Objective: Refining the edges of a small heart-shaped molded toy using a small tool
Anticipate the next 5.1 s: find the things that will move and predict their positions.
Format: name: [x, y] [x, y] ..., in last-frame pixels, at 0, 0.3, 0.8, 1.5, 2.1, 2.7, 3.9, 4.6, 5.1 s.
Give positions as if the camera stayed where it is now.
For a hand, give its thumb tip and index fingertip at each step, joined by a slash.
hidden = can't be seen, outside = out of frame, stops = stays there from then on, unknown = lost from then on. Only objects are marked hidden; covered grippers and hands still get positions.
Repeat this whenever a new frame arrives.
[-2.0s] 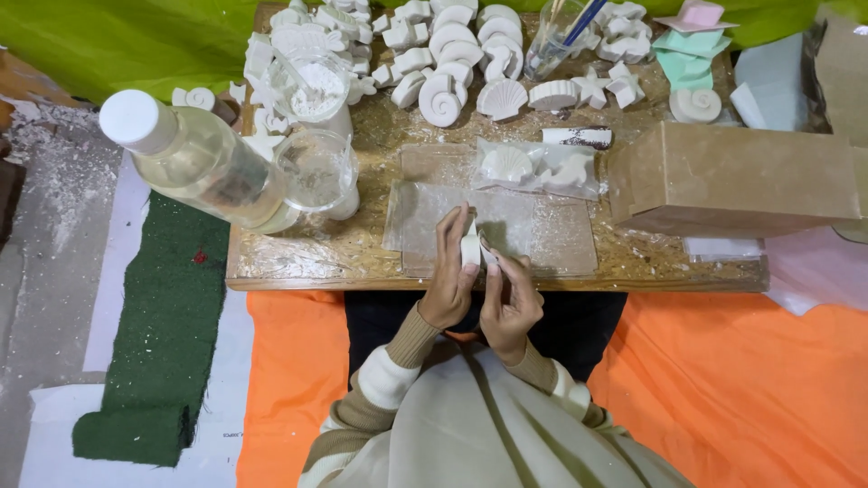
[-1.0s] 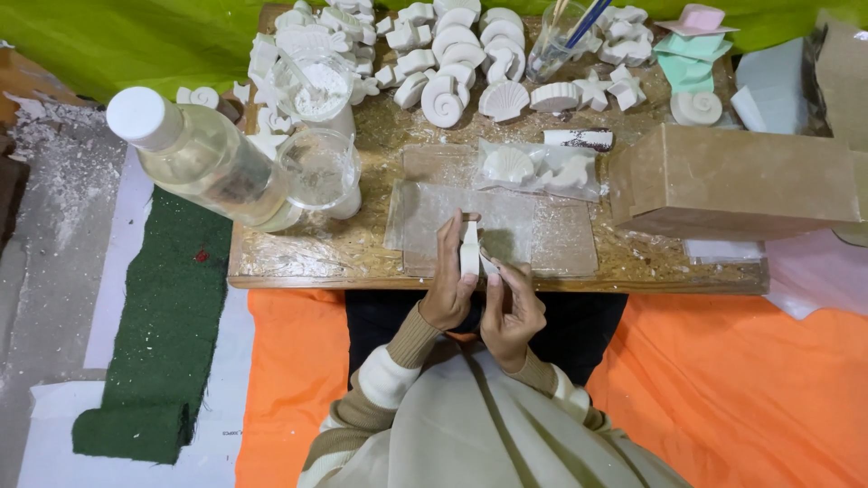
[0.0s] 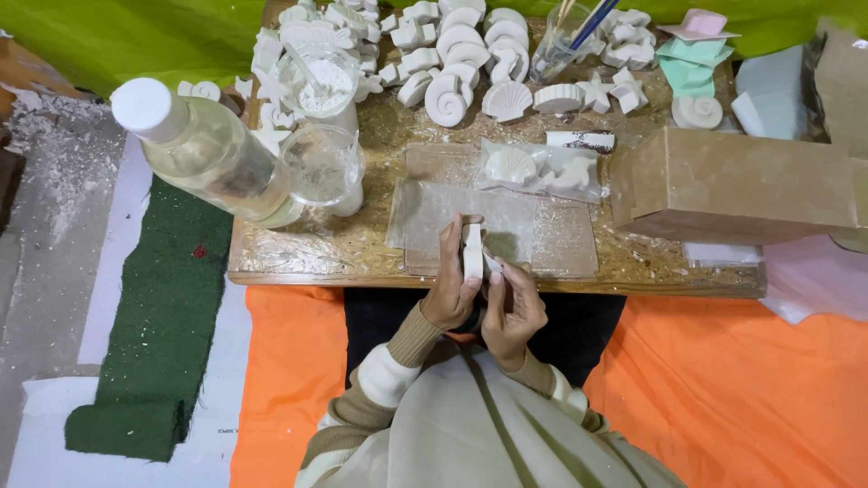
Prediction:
small folded sandpaper with blue print: [491, 263] [491, 265] [492, 270] [491, 279] [486, 278] [486, 280] [544, 234] stops
left hand: [475, 275]/[457, 211] [475, 275]/[456, 212] [477, 274]/[458, 211] [473, 272]/[467, 208] [469, 276]/[459, 207] [465, 277]/[453, 210] [500, 283]/[469, 225] [495, 275]/[451, 202] [497, 278]/[466, 212]
right hand: [493, 271]/[499, 262] [495, 276]/[501, 265] [494, 277]/[499, 268] [494, 280]/[495, 272] [489, 281]/[492, 274] [488, 283]/[489, 278] [483, 255]/[493, 258] [523, 235]/[519, 223] [499, 245]/[497, 249]

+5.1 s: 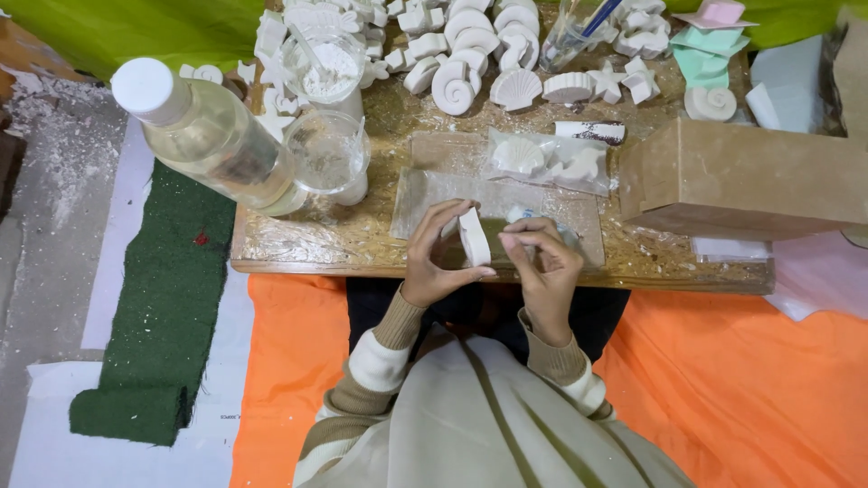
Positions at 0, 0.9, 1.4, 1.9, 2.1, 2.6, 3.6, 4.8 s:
white molded plaster toy: [473, 237] [468, 229] [461, 223] [462, 224] [454, 226] [451, 228] [458, 239] [456, 247]
small folded sandpaper with blue print: [540, 224] [540, 224] [540, 224] [540, 224] [540, 224] [554, 222] [486, 227] [486, 235]
left hand: [499, 270]/[468, 202] [492, 260]/[462, 195] [459, 242]/[467, 204] [460, 248]/[466, 207] [429, 229]/[457, 205] [408, 222]/[451, 209] [436, 244]/[464, 221] [424, 250]/[462, 227]
right hand: [501, 236]/[500, 240] [480, 250]/[486, 250] [495, 246]/[496, 230] [480, 259]/[472, 247] [504, 245]/[502, 245] [536, 225]/[532, 222] [476, 244]/[472, 240] [477, 248]/[470, 247]

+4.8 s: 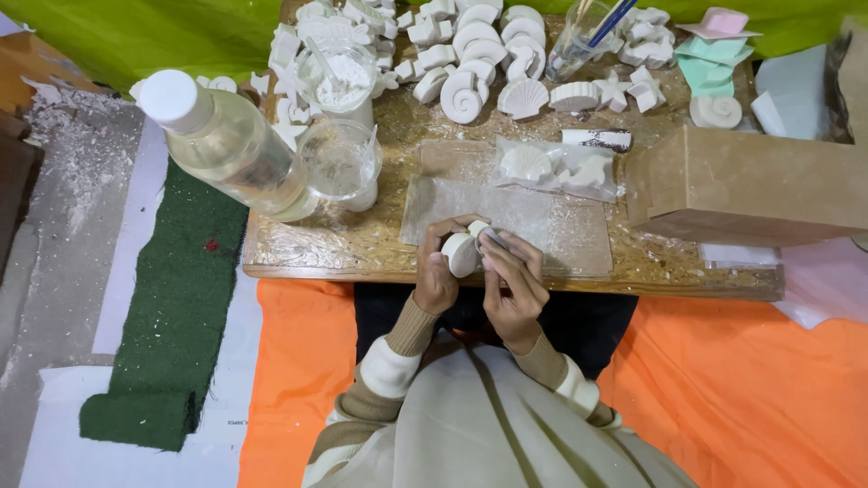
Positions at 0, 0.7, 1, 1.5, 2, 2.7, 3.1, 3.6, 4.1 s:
white molded plaster toy: [462, 251] [462, 252] [461, 253] [466, 253] [466, 245] [478, 260] [473, 255] stops
small folded sandpaper with blue print: [492, 239] [495, 238] [497, 243] [522, 231] [538, 224] stops
left hand: [431, 254]/[469, 232] [429, 257]/[469, 233] [425, 258]/[466, 234] [423, 261]/[466, 239] [437, 248]/[458, 232] [477, 277]/[472, 247] [461, 273]/[465, 241] [452, 269]/[465, 235] [441, 266]/[463, 232]
right hand: [483, 252]/[477, 251] [486, 249]/[481, 248] [484, 253]/[477, 252] [503, 239]/[500, 235] [532, 228]/[536, 214] [490, 250]/[497, 271] [507, 244]/[508, 239] [489, 239]/[492, 232] [493, 236]/[494, 236]

